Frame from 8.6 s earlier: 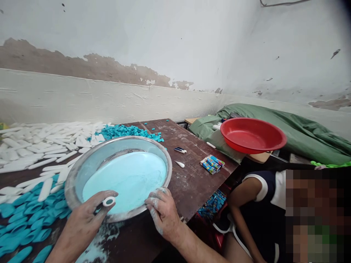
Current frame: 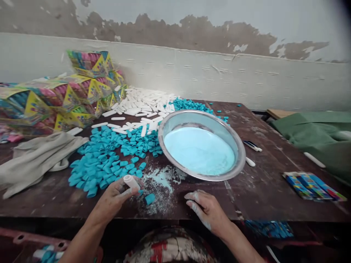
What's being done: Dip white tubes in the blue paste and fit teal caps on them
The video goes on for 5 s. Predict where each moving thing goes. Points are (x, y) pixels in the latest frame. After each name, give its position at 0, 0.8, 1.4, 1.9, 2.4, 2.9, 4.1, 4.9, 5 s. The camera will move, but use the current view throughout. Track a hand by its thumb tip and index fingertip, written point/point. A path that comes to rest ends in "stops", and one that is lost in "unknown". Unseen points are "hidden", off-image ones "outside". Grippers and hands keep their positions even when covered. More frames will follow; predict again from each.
white plastic tube: (132, 183) (111, 200) (109, 207) (129, 207) (143, 200) (141, 202) (124, 202) (138, 207) (139, 208)
teal tube collar: (150, 199) (150, 199) (139, 194) (142, 194) (153, 194) (151, 195) (133, 189) (149, 198) (151, 199)
left hand: (140, 187)/(140, 187) (118, 201)/(122, 200) (115, 209)/(118, 210) (133, 215)/(131, 218) (146, 203)/(141, 205) (149, 210)/(140, 215) (139, 204)/(141, 205) (142, 213)/(138, 211) (143, 213)/(138, 211)
right hand: (189, 203)/(184, 201) (140, 191)/(141, 187) (138, 196)/(139, 197) (134, 199)/(137, 200) (148, 200)/(148, 198) (152, 199)/(142, 196) (145, 203)/(142, 202) (147, 197)/(152, 197) (146, 199)/(153, 199)

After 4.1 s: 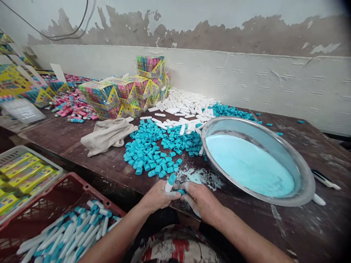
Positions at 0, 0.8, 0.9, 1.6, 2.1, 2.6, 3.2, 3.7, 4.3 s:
white plastic tube: (168, 188) (175, 197) (176, 199) (157, 194) (140, 186) (131, 185) (130, 187) (142, 176) (153, 181)
teal tube collar: (172, 180) (182, 194) (184, 196) (164, 188) (143, 178) (134, 177) (132, 178) (143, 167) (153, 172)
teal cap: (182, 192) (191, 191) (192, 193) (184, 186) (170, 168) hidden hidden hidden hidden
teal cap: hidden hidden hidden hidden hidden hidden hidden (159, 169) (168, 178)
left hand: (183, 195)/(181, 196) (179, 204)/(174, 201) (180, 205)/(174, 201) (168, 198)/(161, 201) (150, 184)/(147, 189) (141, 182)/(140, 187) (139, 183)/(138, 189) (154, 174)/(154, 173) (165, 180)/(163, 182)
right hand: (185, 196)/(181, 195) (194, 191)/(195, 193) (193, 192)/(195, 195) (185, 185)/(187, 190) (171, 168)/(169, 171) (162, 160)/(161, 160) (155, 159)/(156, 157) (160, 172)/(157, 168) (168, 180)/(169, 180)

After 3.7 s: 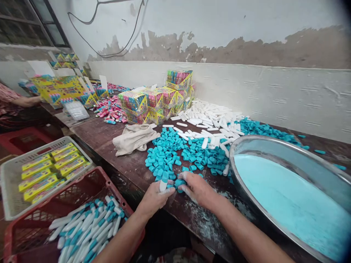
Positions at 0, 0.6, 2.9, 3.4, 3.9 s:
white plastic tube: (163, 186) (174, 195) hidden hidden hidden
teal tube collar: (165, 178) (175, 186) hidden hidden hidden
teal cap: (179, 183) (191, 196) hidden hidden hidden
handful of white tubes: hidden hidden (222, 144) (214, 155) (197, 152)
left hand: (176, 188)/(174, 186) (187, 198)/(184, 198) (231, 142)/(222, 134) (210, 158)/(212, 157) (203, 176)/(203, 175)
right hand: (181, 186)/(178, 181) (191, 198)/(191, 198) unknown

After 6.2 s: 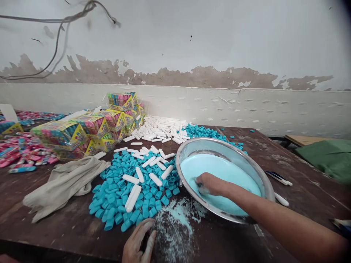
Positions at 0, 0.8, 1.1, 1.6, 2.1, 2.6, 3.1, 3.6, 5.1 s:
white plastic tube: (199, 184) (205, 185) (216, 185) (218, 182) (191, 178) (125, 223) (142, 225) (157, 241) (138, 250)
teal tube collar: hidden hidden hidden hidden hidden hidden (156, 212) (166, 227) (144, 238)
left hand: (153, 235)/(155, 226) (155, 233)/(157, 222) (196, 201)/(199, 191) (209, 184)/(214, 187) (194, 187)/(194, 184) (130, 224)/(133, 225) (145, 234)/(147, 235) (156, 255)/(156, 256) (140, 247)/(136, 250)
right hand: (201, 191)/(203, 192) (209, 189)/(210, 190) (219, 191)/(217, 192) (236, 192)/(219, 172) (235, 190)/(229, 180) (158, 216)/(153, 216) (158, 213)/(157, 214) (165, 226)/(166, 223) (151, 237)/(146, 239)

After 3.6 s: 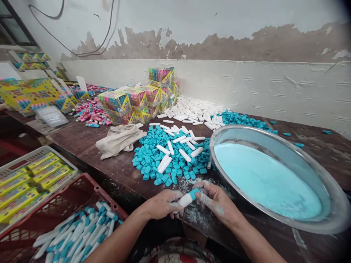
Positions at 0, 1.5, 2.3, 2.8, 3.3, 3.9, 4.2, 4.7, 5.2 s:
white plastic tube: (185, 201) (166, 202) (149, 188) (155, 188) (157, 193) (177, 198) (187, 203) (157, 213) hidden
teal tube collar: (195, 194) (173, 195) (153, 181) (159, 182) (163, 187) (184, 194) (194, 200) (163, 209) hidden
teal cap: hidden hidden hidden hidden hidden (191, 188) (199, 199) (169, 207) hidden
left hand: (184, 210)/(183, 211) (169, 201)/(165, 201) (155, 185)/(155, 186) (162, 186)/(162, 187) (166, 189)/(166, 189) (184, 198)/(181, 201) (192, 207)/(187, 207) (161, 218)/(157, 215) (144, 184)/(144, 180)
right hand: (195, 193)/(194, 191) (180, 197)/(176, 197) (183, 169)/(180, 171) (198, 174)/(192, 170) (187, 172)/(183, 172) (194, 188)/(195, 190) (200, 203)/(199, 203) unknown

